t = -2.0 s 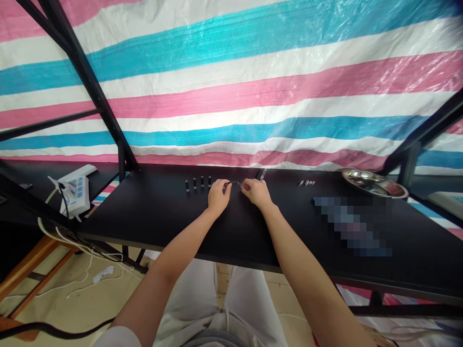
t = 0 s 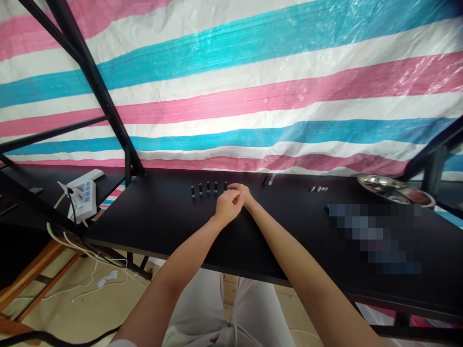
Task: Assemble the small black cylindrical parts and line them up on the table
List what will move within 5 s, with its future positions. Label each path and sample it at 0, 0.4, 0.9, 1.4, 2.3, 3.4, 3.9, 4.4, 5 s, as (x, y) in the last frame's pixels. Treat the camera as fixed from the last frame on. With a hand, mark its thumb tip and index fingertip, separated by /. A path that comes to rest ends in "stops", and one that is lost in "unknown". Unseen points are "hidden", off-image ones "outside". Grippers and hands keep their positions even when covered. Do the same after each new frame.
small black cylindrical part: (268, 180) (268, 180) (268, 180) (264, 180) (240, 194) (241, 191) (238, 188) (233, 184) (232, 184)
left hand: (242, 193)/(240, 203) (243, 193)/(242, 202) (245, 194)/(243, 204) (247, 196)/(246, 204) (236, 197)/(238, 197) (239, 193)/(238, 193) (229, 186)/(228, 185) (227, 186)/(227, 185) (233, 190)/(234, 195)
right hand: (229, 194)/(227, 193) (233, 193)/(231, 191) (263, 184)/(274, 181) (259, 184)/(262, 187) (240, 195)/(239, 197) (242, 193)/(237, 188) (236, 192)/(239, 194) (233, 190)/(234, 189) (232, 190)/(232, 192)

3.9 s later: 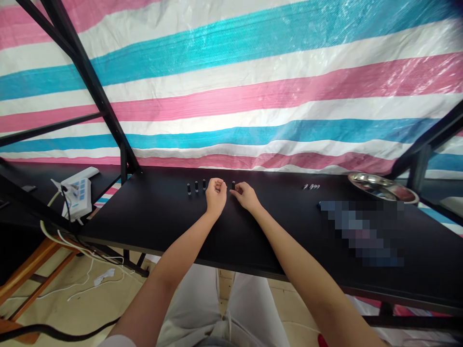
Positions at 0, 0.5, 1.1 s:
left hand: (224, 184)/(223, 183) (222, 183)/(222, 183) (228, 188)/(229, 192)

